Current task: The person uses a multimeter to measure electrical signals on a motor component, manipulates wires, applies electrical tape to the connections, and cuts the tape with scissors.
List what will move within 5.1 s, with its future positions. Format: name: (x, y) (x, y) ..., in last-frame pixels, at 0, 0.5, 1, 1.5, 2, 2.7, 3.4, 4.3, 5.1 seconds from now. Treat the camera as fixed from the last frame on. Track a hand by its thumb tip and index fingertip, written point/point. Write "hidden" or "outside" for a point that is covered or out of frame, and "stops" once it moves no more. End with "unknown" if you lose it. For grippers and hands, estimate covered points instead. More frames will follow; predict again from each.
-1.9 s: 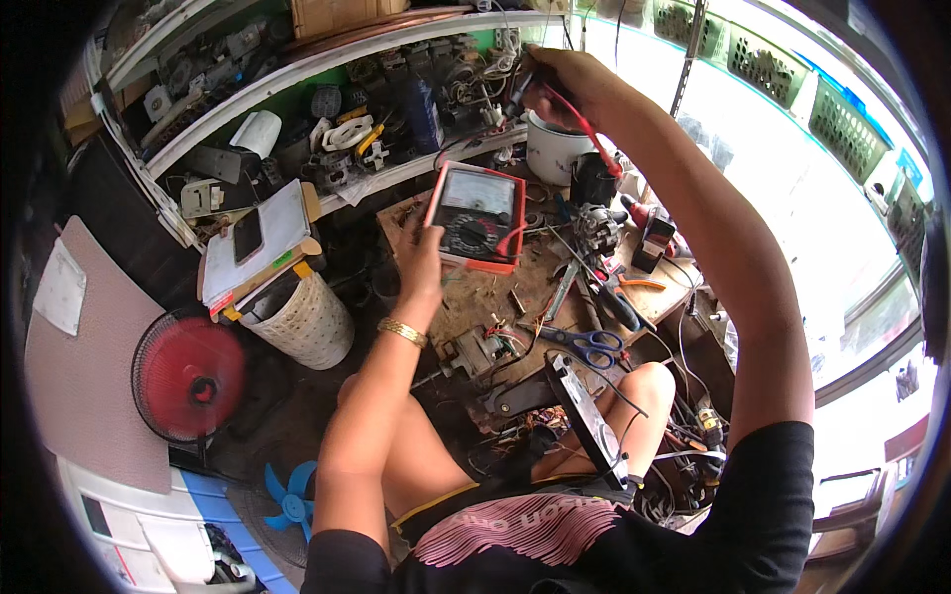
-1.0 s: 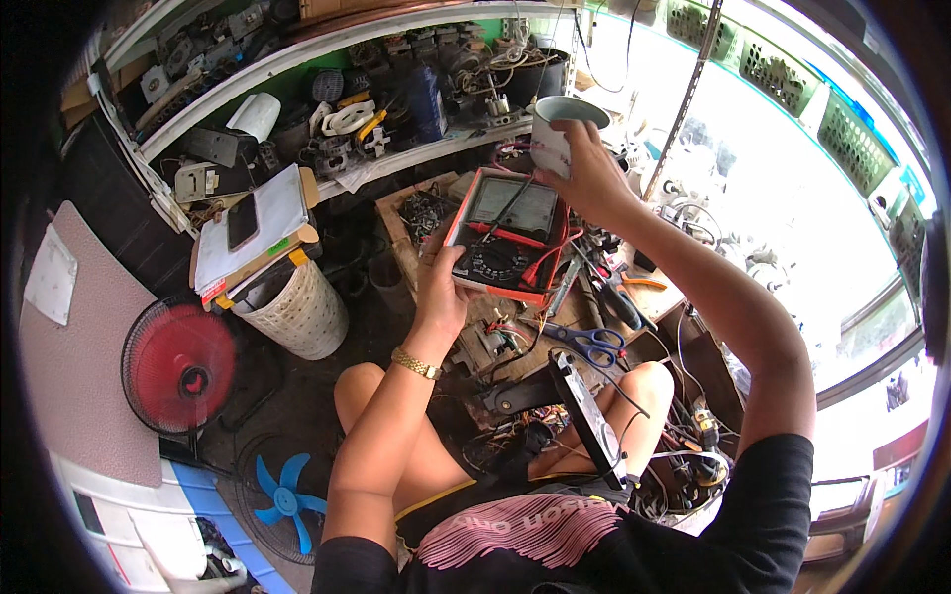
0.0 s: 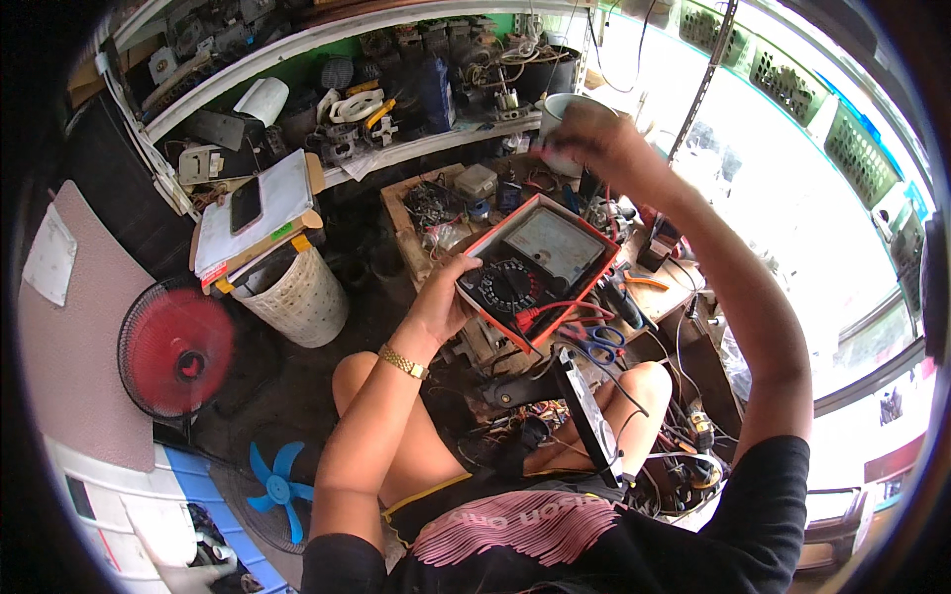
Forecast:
orange analog multimeter with test leads: (538, 269) (546, 293) (552, 292) (534, 268) (581, 115) (588, 122) (578, 113) stops
small metal motor with colored wires: (487, 342) (487, 342) (487, 342) (487, 342) (487, 342) (487, 342) (487, 342) (487, 342) (477, 285)
black and silver appliance panel with cord: (588, 413) (588, 413) (588, 413) (588, 413) (588, 413) (588, 413) (588, 413) (592, 415) (516, 406)
left hand: (471, 256)/(490, 254) (479, 262)/(498, 260) (493, 260)/(510, 238) (476, 244)/(495, 233) (373, 236)/(383, 223) (391, 548)/(384, 541) (385, 479)/(384, 464) (364, 355)/(351, 332) (464, 301)/(471, 264)
right hand: (562, 157)/(551, 137) (517, 251)/(510, 234) (516, 250)/(513, 236) (557, 217)/(543, 177) (604, 110)/(628, 109) (583, 107)/(591, 110) (591, 121)/(592, 95) (570, 385)/(588, 339) (493, 350)/(532, 326)

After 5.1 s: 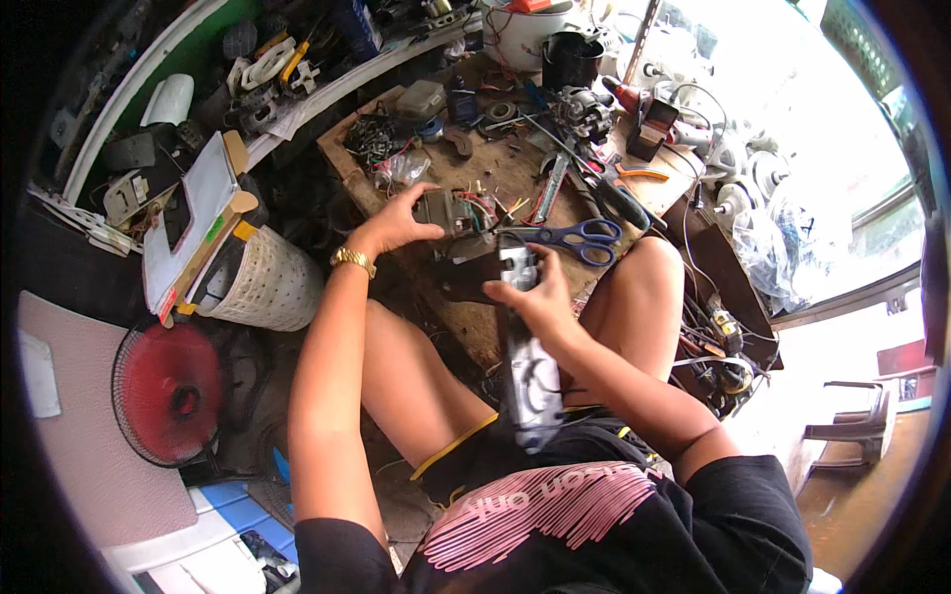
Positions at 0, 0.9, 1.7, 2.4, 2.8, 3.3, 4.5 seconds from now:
small metal motor with colored wires: (450, 215) (464, 257) (464, 257) (456, 253) (460, 250) (462, 246) (462, 242)
black and silver appliance panel with cord: (528, 349) (431, 398) stops
left hand: (440, 237)/(438, 193) (447, 293)/(455, 276) (461, 309)/(454, 304) (417, 279)/(421, 287) (432, 269)/(439, 272) (478, 261)/(477, 265) (477, 257)/(475, 258)
right hand: (486, 290)/(526, 250) (516, 343)/(500, 338) (467, 303)/(468, 301) (477, 281)/(463, 264) (472, 300)/(458, 290) (518, 283)/(517, 267) (498, 257)/(494, 244)

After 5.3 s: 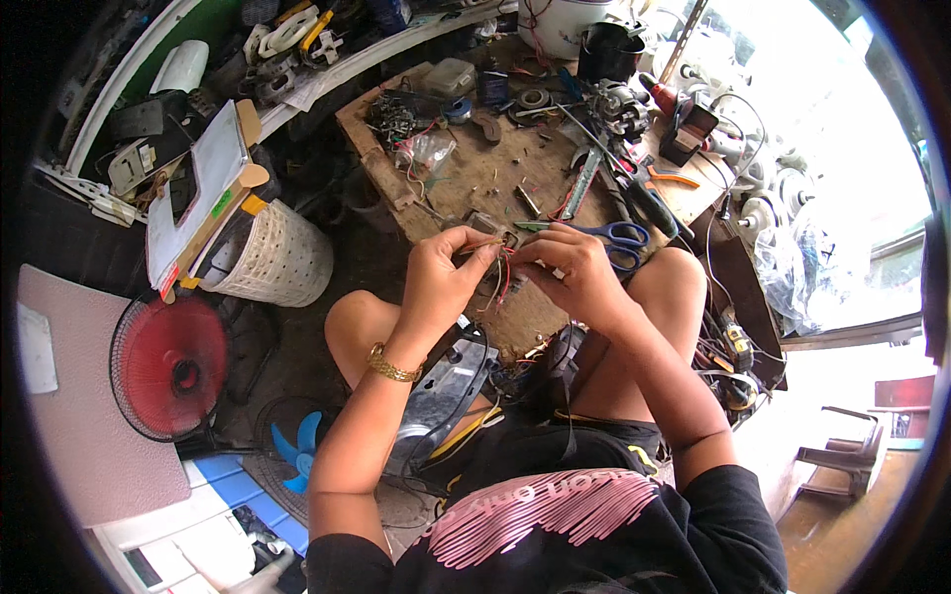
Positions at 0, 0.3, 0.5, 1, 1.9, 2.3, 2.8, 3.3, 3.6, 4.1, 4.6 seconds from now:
left hand: (492, 247)/(492, 247) (505, 254)/(503, 253) (501, 252)/(500, 250) (504, 249)/(500, 244) (499, 246)/(502, 247) (486, 280)/(485, 283) (495, 273)/(487, 274) (492, 274)/(487, 268) (492, 269)/(489, 263) stops
right hand: (525, 277)/(518, 263) (528, 256)/(527, 246) (523, 254)/(521, 243) (519, 247)/(521, 235) (527, 256)/(511, 244) (514, 258)/(520, 243) (511, 268)/(515, 253) (507, 272)/(514, 285) (519, 279)/(518, 257) (507, 268)/(513, 264) (507, 272)/(511, 269)

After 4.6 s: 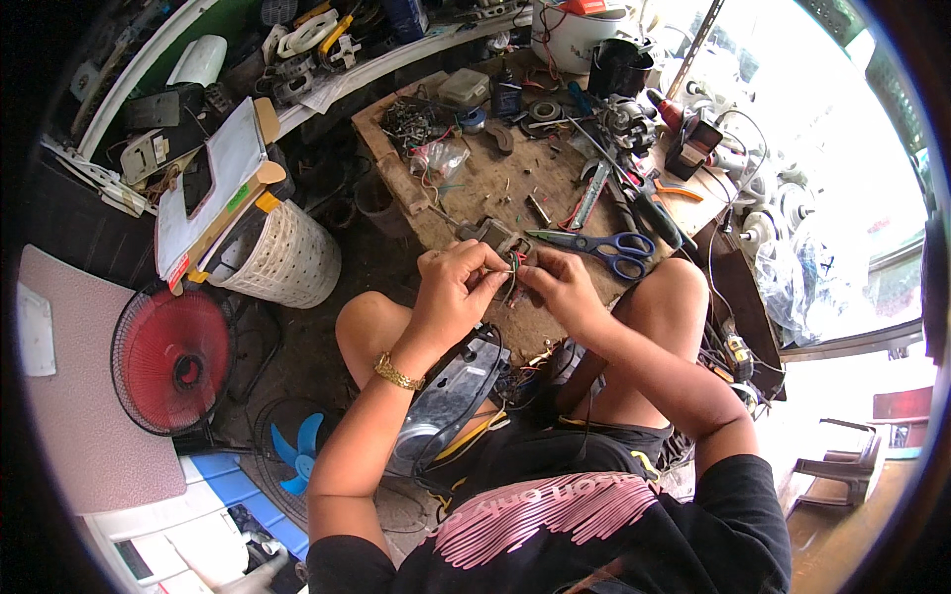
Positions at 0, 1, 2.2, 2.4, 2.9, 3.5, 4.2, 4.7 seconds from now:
small metal motor with colored wires: (499, 239) (496, 239) (495, 238) (495, 237) (494, 238) (493, 239) (490, 235) (485, 258)
left hand: (502, 271)/(497, 269) (500, 273)/(497, 270) (493, 267)/(490, 265) (494, 265)/(492, 265) (488, 260)/(483, 261) (484, 259)/(480, 255) (475, 252)/(469, 251) (469, 265)/(463, 246)
right hand: (519, 276)/(524, 273) (534, 286)/(528, 267) (528, 270)/(523, 253) (517, 269)/(513, 258) (511, 270)/(512, 255) (496, 267)/(497, 263) (494, 268)/(502, 253) (482, 256)/(483, 243)

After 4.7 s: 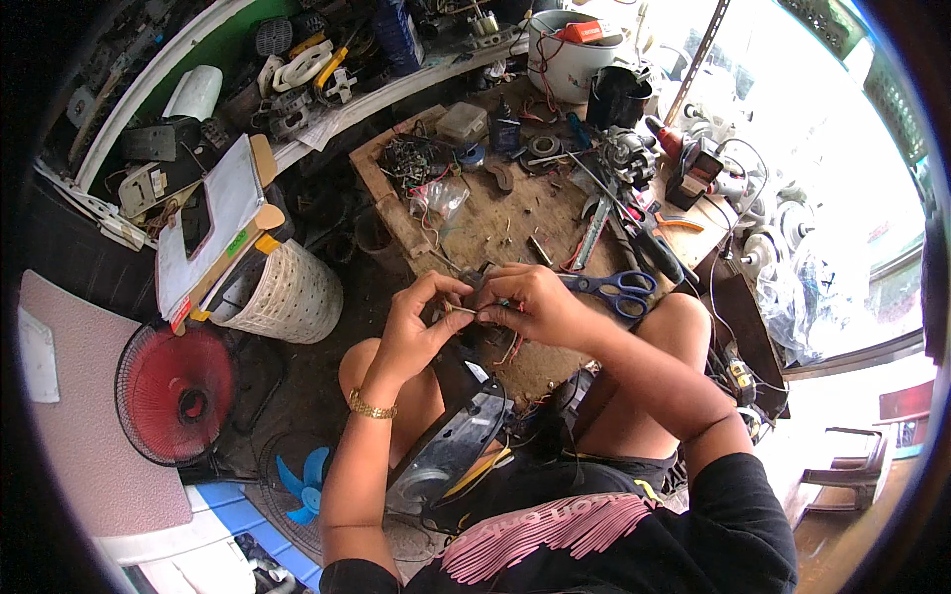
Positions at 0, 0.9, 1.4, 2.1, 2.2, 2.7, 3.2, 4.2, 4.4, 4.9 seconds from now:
roll of black electrical tape: (545, 147) (552, 192) (549, 358) (559, 373) (568, 378) (566, 377) (544, 379) stops
left hand: (472, 316)/(465, 298) (462, 362)/(438, 336) (530, 366)/(520, 327) (529, 376)/(539, 344) (538, 385)/(534, 342) (553, 410)/(545, 374) (556, 405)/(533, 389) (557, 401)/(535, 393) (556, 398)/(538, 392) (550, 397)/(535, 391)
right hand: (485, 307)/(486, 293) (557, 202)/(565, 176) (569, 383)/(583, 308) (580, 387)/(584, 349) (570, 400)/(576, 354) (591, 387)/(600, 350) (570, 393)/(587, 375) (569, 391)/(589, 366) (569, 389)/(587, 370) (585, 380)/(591, 361)

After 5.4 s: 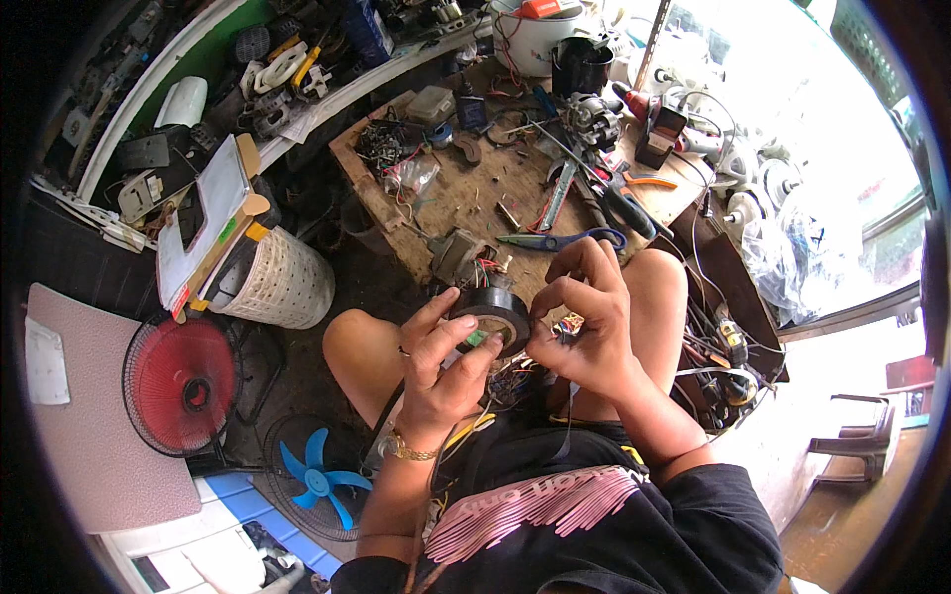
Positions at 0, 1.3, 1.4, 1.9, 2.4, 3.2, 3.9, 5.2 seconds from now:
roll of black electrical tape: (489, 322) (479, 325) (475, 325) (476, 330) (481, 325) (485, 306) (510, 285) (452, 193)
blue-handled scissors: (574, 242) (574, 242) (574, 242) (574, 242) (574, 242) (574, 242) (574, 242) (554, 200)
left hand: (492, 339)/(495, 339) (500, 348)/(488, 346) (497, 346)/(481, 344) (505, 351)/(486, 348) (511, 353)/(482, 346) (506, 335)/(482, 326) (514, 318)/(502, 280) (439, 183)/(444, 178)
right hand: (540, 330)/(544, 310) (533, 346)/(541, 324) (533, 337)/(541, 314) (515, 338)/(527, 319) (522, 334)/(533, 310) (526, 334)/(534, 307) (529, 278)/(535, 269) (578, 237)/(575, 185)

